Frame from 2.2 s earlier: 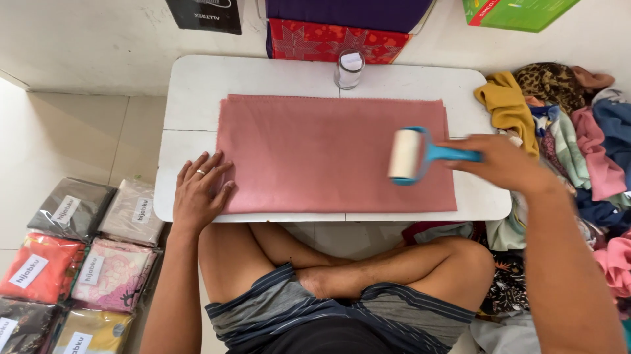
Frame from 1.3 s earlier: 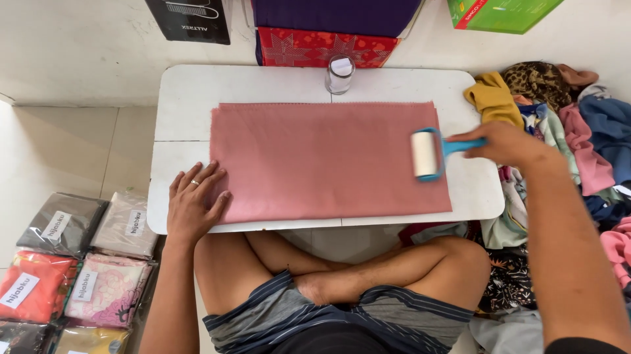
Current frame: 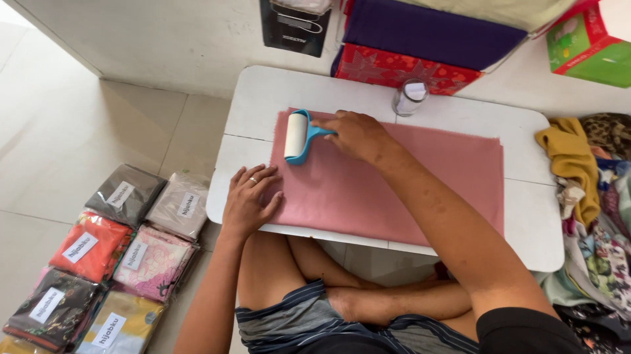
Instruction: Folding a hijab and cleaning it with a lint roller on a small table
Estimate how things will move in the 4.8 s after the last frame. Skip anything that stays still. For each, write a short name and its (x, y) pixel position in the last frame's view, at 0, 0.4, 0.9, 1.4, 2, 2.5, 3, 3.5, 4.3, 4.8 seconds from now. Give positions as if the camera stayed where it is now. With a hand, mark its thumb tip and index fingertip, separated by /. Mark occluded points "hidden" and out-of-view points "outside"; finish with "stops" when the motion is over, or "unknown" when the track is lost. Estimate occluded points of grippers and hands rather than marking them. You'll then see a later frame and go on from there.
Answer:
blue lint roller: (301, 136) (436, 151) (525, 186) (496, 158) (506, 254) (507, 157) (515, 262) (459, 154) (472, 238) (417, 152)
left hand: (282, 195)/(281, 177) (278, 193)/(278, 177) (287, 172)/(282, 149) (315, 156)/(302, 125) (316, 154)/(302, 124) (316, 154)/(302, 124) (317, 154)/(303, 122) (319, 155)/(304, 125) (311, 155)/(303, 122) (275, 150)/(278, 131)
right hand: (330, 138)/(314, 124) (468, 156)/(452, 140) (547, 222)/(553, 192) (500, 182)/(508, 166) (515, 285)/(520, 264) (508, 184)/(516, 169) (521, 297)/(532, 274) (461, 180)/(468, 164) (493, 274)/(493, 248) (452, 159)/(434, 143)

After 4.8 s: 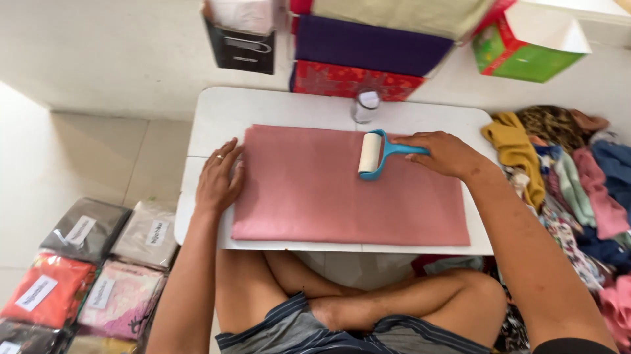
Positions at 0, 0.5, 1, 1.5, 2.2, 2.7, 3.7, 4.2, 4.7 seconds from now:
blue lint roller: (378, 153) (266, 142) (341, 143) (459, 162) (268, 159) (347, 166) (350, 191) (261, 183) (442, 194)
left hand: (242, 166)/(243, 147) (233, 164)/(237, 142) (244, 169)/(247, 153) (238, 169)/(241, 156) (229, 164)/(235, 144) (244, 170)/(247, 156) (237, 169)/(241, 152) (240, 165)/(245, 152) (244, 171)/(246, 157)
right hand: (409, 156)/(392, 143) (295, 140)/(277, 128) (374, 144)/(356, 130) (497, 168)/(476, 152) (296, 157)/(278, 146) (382, 173)/(364, 156) (382, 194)/(364, 180) (290, 188)/(273, 173) (477, 206)/(462, 187)

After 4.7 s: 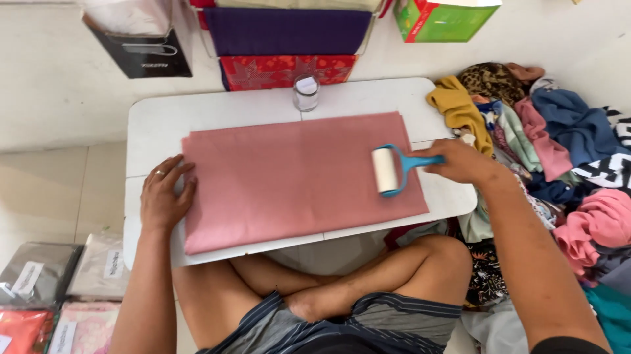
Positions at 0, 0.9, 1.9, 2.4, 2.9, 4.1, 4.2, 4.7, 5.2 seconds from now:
blue lint roller: (392, 168) (390, 111) (364, 198) (233, 220) (316, 202) (205, 185) (218, 185) (415, 158) (342, 144)
left hand: (192, 182)/(191, 168) (198, 183)/(191, 166) (227, 229)/(210, 198) (178, 217)/(180, 196) (212, 222)/(202, 195) (194, 227)/(186, 197) (197, 228)/(195, 201) (200, 227)/(203, 204) (197, 195)/(196, 179)
right hand: (425, 174)/(410, 158) (399, 131)/(403, 114) (396, 202)/(377, 188) (261, 220)/(240, 209) (349, 205)/(330, 192) (232, 185)/(215, 176) (247, 183)/(230, 175) (448, 158)/(428, 147) (371, 145)/(353, 131)

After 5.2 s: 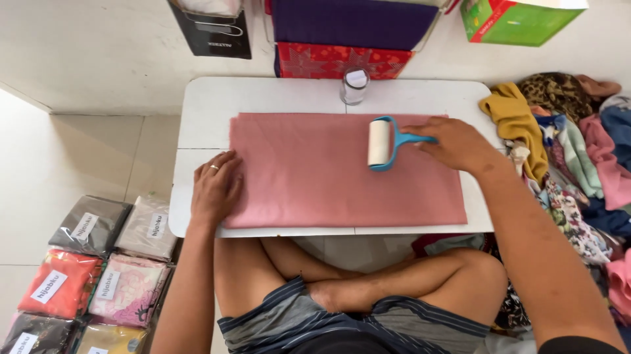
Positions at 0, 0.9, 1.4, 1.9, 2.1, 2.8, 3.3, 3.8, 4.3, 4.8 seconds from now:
blue lint roller: (386, 143) (276, 137) (453, 139) (460, 177) (457, 163) (467, 180) (453, 196) (422, 120) (443, 213) (402, 160)
left hand: (238, 176)/(239, 159) (234, 177)/(239, 162) (232, 177)/(239, 163) (240, 165)/(239, 140) (272, 154)/(263, 130) (275, 156)/(260, 128) (277, 172)/(260, 143) (278, 188)/(258, 160) (277, 190)/(257, 161) (245, 188)/(237, 166)
right hand: (418, 147)/(400, 131) (304, 136)/(286, 124) (485, 139)/(467, 126) (472, 203)/(477, 180) (461, 186)/(467, 170) (478, 205)/(479, 187) (460, 231)/(463, 207) (429, 144)/(431, 128) (448, 244)/(453, 221) (434, 174)/(419, 159)

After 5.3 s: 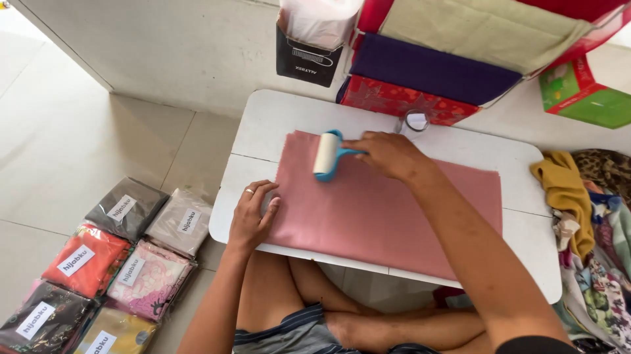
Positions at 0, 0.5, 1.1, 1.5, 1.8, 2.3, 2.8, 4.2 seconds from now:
blue lint roller: (331, 154) (336, 163) (278, 176) (322, 213) (269, 205) (349, 228) (514, 265) (512, 230)
left hand: (278, 201)/(278, 186) (269, 196)/(274, 192) (249, 189)/(257, 175) (246, 189)/(255, 172) (238, 189)/(251, 171) (294, 214)/(290, 186) (299, 215)/(290, 187) (298, 219)/(292, 190)
right hand: (360, 157)/(342, 147) (365, 167)/(348, 158) (306, 178)/(290, 167) (349, 218)/(333, 207) (299, 212)/(279, 199) (382, 238)/(366, 225) (563, 291)/(537, 267) (529, 254)/(526, 235)

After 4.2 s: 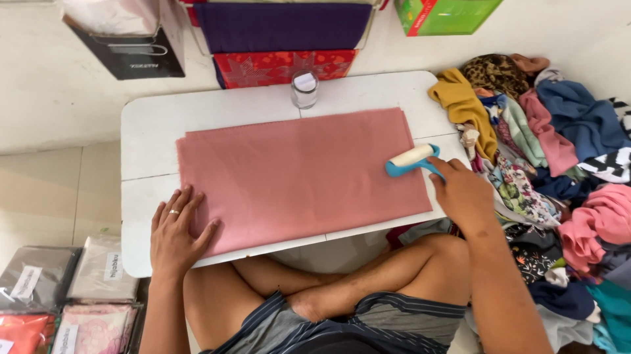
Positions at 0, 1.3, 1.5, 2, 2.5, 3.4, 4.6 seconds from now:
blue lint roller: (414, 160) (208, 160) (257, 158) (406, 130) (333, 170) (289, 171) (225, 161)
left hand: (217, 223)/(202, 197) (192, 217)/(192, 212) (193, 215)/(194, 211) (191, 215)/(189, 211) (209, 186)/(205, 159) (181, 186)/(177, 170) (170, 187)/(165, 167)
right hand: (432, 176)/(427, 161) (238, 153)/(223, 150) (287, 150)/(270, 145) (440, 131)/(420, 122) (362, 169)/(345, 160) (325, 172)/(304, 164) (253, 153)/(238, 151)

